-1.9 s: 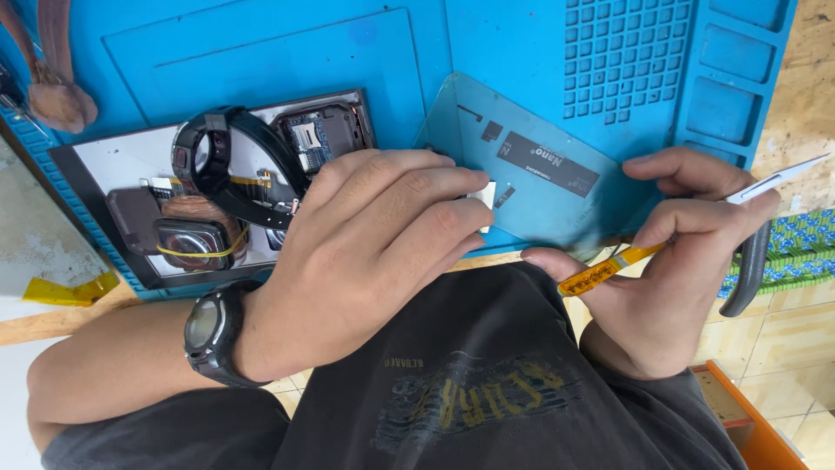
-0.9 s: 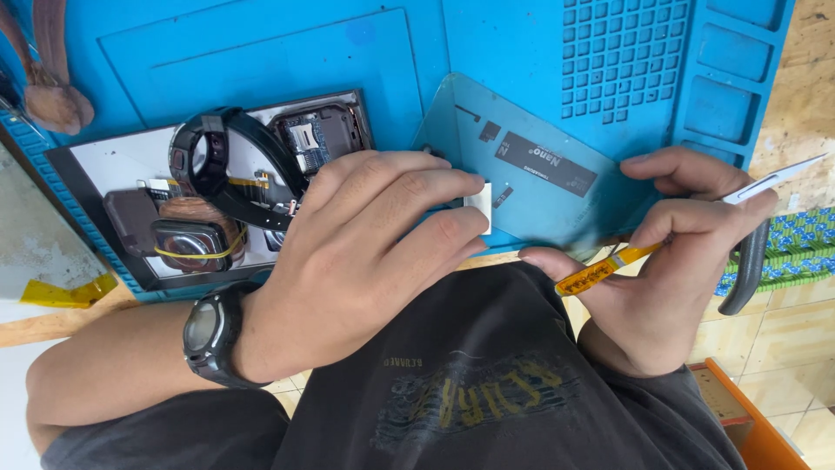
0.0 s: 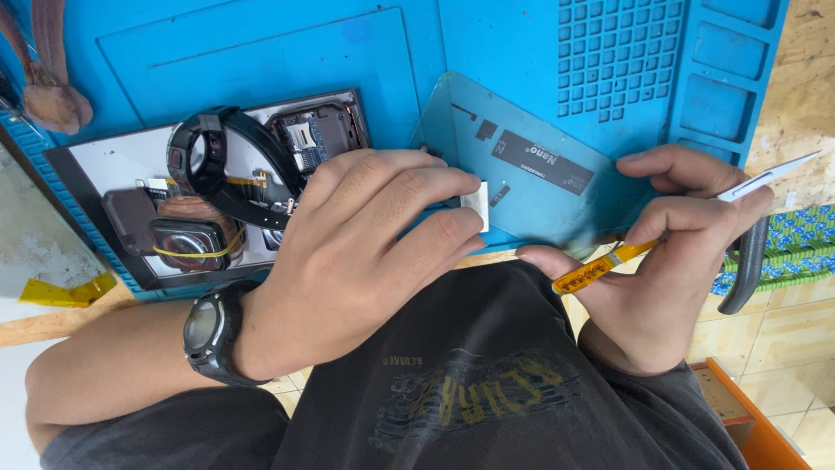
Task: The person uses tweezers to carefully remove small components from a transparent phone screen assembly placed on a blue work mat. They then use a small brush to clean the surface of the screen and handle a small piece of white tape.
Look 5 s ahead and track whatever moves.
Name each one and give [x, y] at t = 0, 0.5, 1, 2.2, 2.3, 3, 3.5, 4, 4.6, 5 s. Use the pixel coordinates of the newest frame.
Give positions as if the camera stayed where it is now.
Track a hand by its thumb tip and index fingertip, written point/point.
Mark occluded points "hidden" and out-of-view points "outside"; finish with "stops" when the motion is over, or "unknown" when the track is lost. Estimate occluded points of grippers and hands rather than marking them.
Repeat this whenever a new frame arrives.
transparent phone back glass: [522, 174] [522, 174] [521, 173] [488, 181] [489, 175] [498, 116] [498, 104] stops
scalpel with yellow-taped handle: [678, 227] [679, 228] [678, 227] [595, 299] [592, 300] [653, 237] [623, 230] [620, 225] [622, 220] [623, 218]
small silvery-white razor blade: [476, 204] [477, 205] [477, 204] [433, 231] [433, 226] [451, 154] [460, 153] [464, 143] stops
left hand: [482, 232]/[468, 227] [482, 233]/[466, 227] [484, 234]/[467, 226] [455, 236]/[418, 237] [451, 229]/[420, 227] [462, 174]/[444, 189] [449, 175]/[457, 190] [450, 176]/[470, 162] [472, 182]/[471, 175] [469, 184]/[470, 173]
right hand: [532, 266]/[649, 216] [532, 265]/[641, 226] [531, 260]/[641, 230] [474, 271]/[578, 292] [468, 276]/[579, 291] [681, 219]/[598, 190] [571, 189]/[560, 167] [569, 193]/[557, 169] [571, 193]/[561, 166] [580, 181]/[567, 168]

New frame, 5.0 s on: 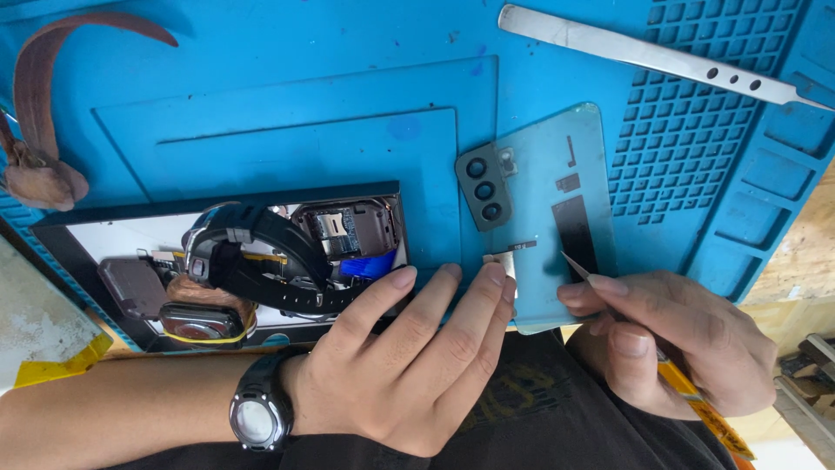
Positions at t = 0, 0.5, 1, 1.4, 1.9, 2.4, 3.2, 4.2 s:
scalpel with yellow-taped handle: [660, 359] [656, 362] [606, 388] [567, 377] [542, 347] [541, 343] [540, 348] [538, 360]
left hand: [509, 317]/[506, 292] [511, 334]/[509, 302] [516, 352]/[518, 298] [506, 355]/[508, 304] stops
right hand: [619, 313]/[601, 278] [597, 320]/[592, 280] [570, 335]/[620, 320] [553, 349]/[545, 319] [534, 316]/[526, 295] [536, 310]/[526, 297] [527, 317]/[521, 294] [524, 310]/[516, 293]

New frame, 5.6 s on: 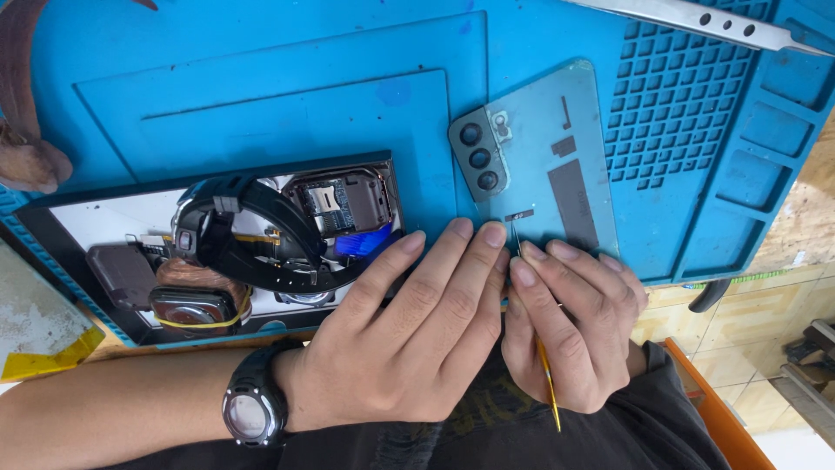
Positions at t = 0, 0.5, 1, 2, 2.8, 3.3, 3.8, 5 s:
transparent phone back glass: [540, 180] [539, 181] [559, 304] [581, 272] [571, 188] [572, 185] [578, 188] [569, 202]
scalpel with yellow-taped handle: [538, 334] [559, 345] outside [708, 308] [688, 281] [704, 322] [617, 317] [613, 326]
small silvery-white razor blade: hidden hidden hidden [507, 332] [513, 228] [523, 223] [520, 222] [512, 236]
left hand: [500, 319]/[506, 263] [509, 307]/[504, 269] [490, 370]/[484, 363] [513, 317]/[528, 291] [511, 253]/[512, 233] [520, 248]/[522, 231] [502, 261]/[509, 233] [495, 272]/[500, 243]
right hand: [517, 294]/[517, 270] [546, 314]/[538, 285] outside/[717, 360] [632, 293]/[676, 303] [625, 321]/[620, 253] [665, 328]/[646, 255] [575, 302]/[571, 261] [585, 277]/[563, 253]

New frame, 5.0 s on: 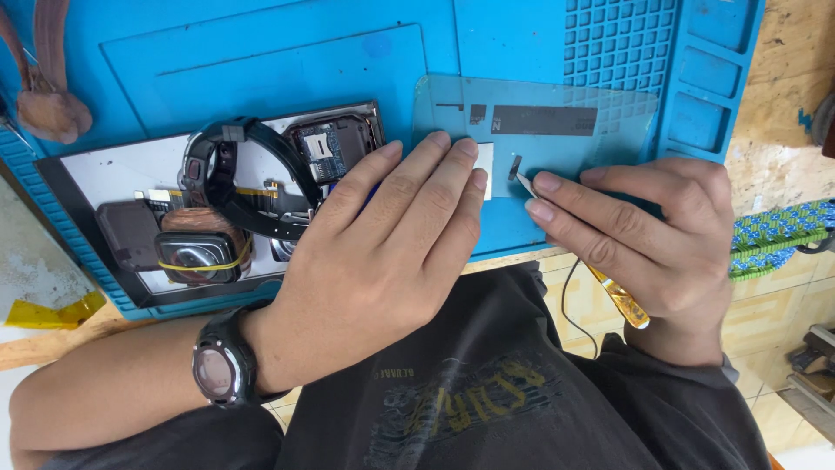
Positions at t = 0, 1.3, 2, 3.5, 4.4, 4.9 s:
transparent phone back glass: [532, 140] [528, 149] [530, 152] [536, 144] [537, 152] [555, 169]
scalpel with yellow-taped handle: [584, 257] [586, 273] [621, 292] [695, 196] [712, 177] [709, 190]
small silvery-white razor blade: [484, 168] [480, 178] [481, 180] [486, 178] [472, 164] [503, 191]
small black sticker strip: [514, 167] [515, 165] [562, 169] [541, 170] stops
left hand: [471, 201]/[475, 178] [467, 213]/[471, 185] [470, 212]/[475, 185] [475, 205]/[478, 189] [454, 202]/[469, 179] [488, 237]/[496, 210]
right hand: [555, 216]/[534, 196] [547, 228]/[529, 199] [592, 240]/[558, 214] [572, 216]/[688, 182] [643, 141]/[692, 157] [635, 154]/[695, 171]

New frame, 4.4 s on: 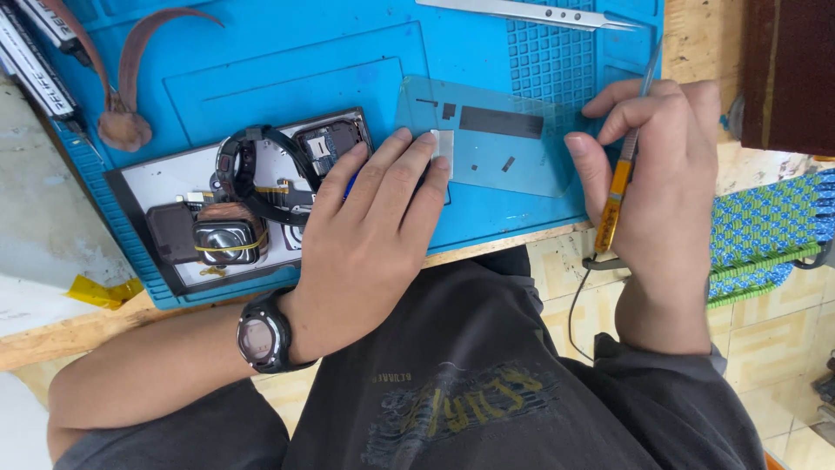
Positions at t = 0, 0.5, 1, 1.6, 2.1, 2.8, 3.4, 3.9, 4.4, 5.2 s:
transparent phone back glass: [493, 138] [508, 150] [499, 127] [488, 134] [488, 136] [492, 134] [492, 117] stops
scalpel with yellow-taped handle: [628, 150] [631, 163] [641, 156] [623, 191] [619, 206] [601, 201] [551, 230] [546, 230] [548, 226] [543, 222]
small silvery-white razor blade: [444, 149] [467, 166] [465, 154] [457, 135] [459, 146] [465, 140] [471, 140] stops
left hand: [431, 179]/[443, 162] [458, 202]/[464, 184] [478, 183]/[469, 175] [460, 162]/[463, 144] [466, 155]/[456, 152] [472, 155]/[462, 146] [474, 148]/[469, 147] stops
right hand: [574, 127]/[612, 137] [573, 140]/[617, 148] [612, 155]/[612, 112] [614, 168]/[633, 159] [603, 192]/[603, 149] [581, 190]/[584, 171] [524, 227]/[525, 204] [508, 220]/[521, 198] [517, 218]/[523, 201] [513, 212]/[515, 200]

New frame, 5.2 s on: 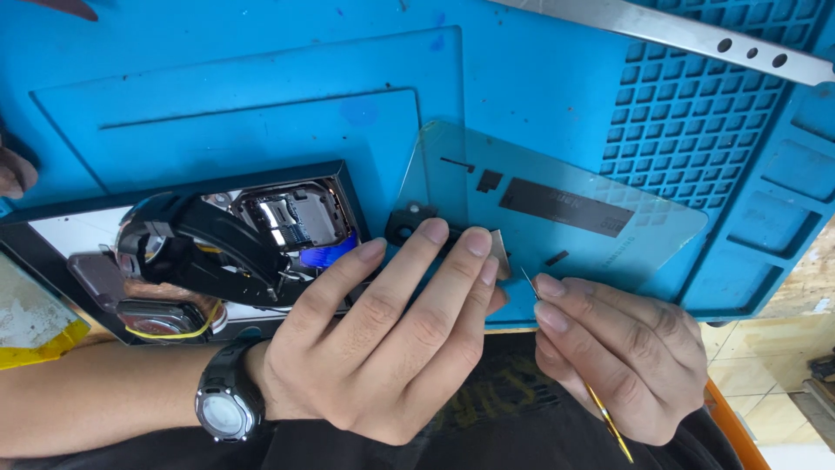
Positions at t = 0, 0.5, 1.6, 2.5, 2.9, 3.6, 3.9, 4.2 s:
scalpel with yellow-taped handle: [579, 371] [579, 368] [557, 365] [564, 370] [562, 370] [548, 369] stops
left hand: [506, 290]/[491, 271] [506, 290]/[487, 272] [500, 283]/[484, 268] [500, 293]/[487, 261] [498, 292]/[486, 263] [489, 298]/[484, 266] [486, 297]/[482, 268] [489, 307]/[483, 270]
right hand: [540, 335]/[548, 317] [541, 336]/[547, 316] [524, 328]/[530, 310] [535, 327]/[540, 308] [536, 326]/[538, 309] [517, 331]/[520, 307] [516, 326]/[520, 305] [521, 332]/[525, 310]

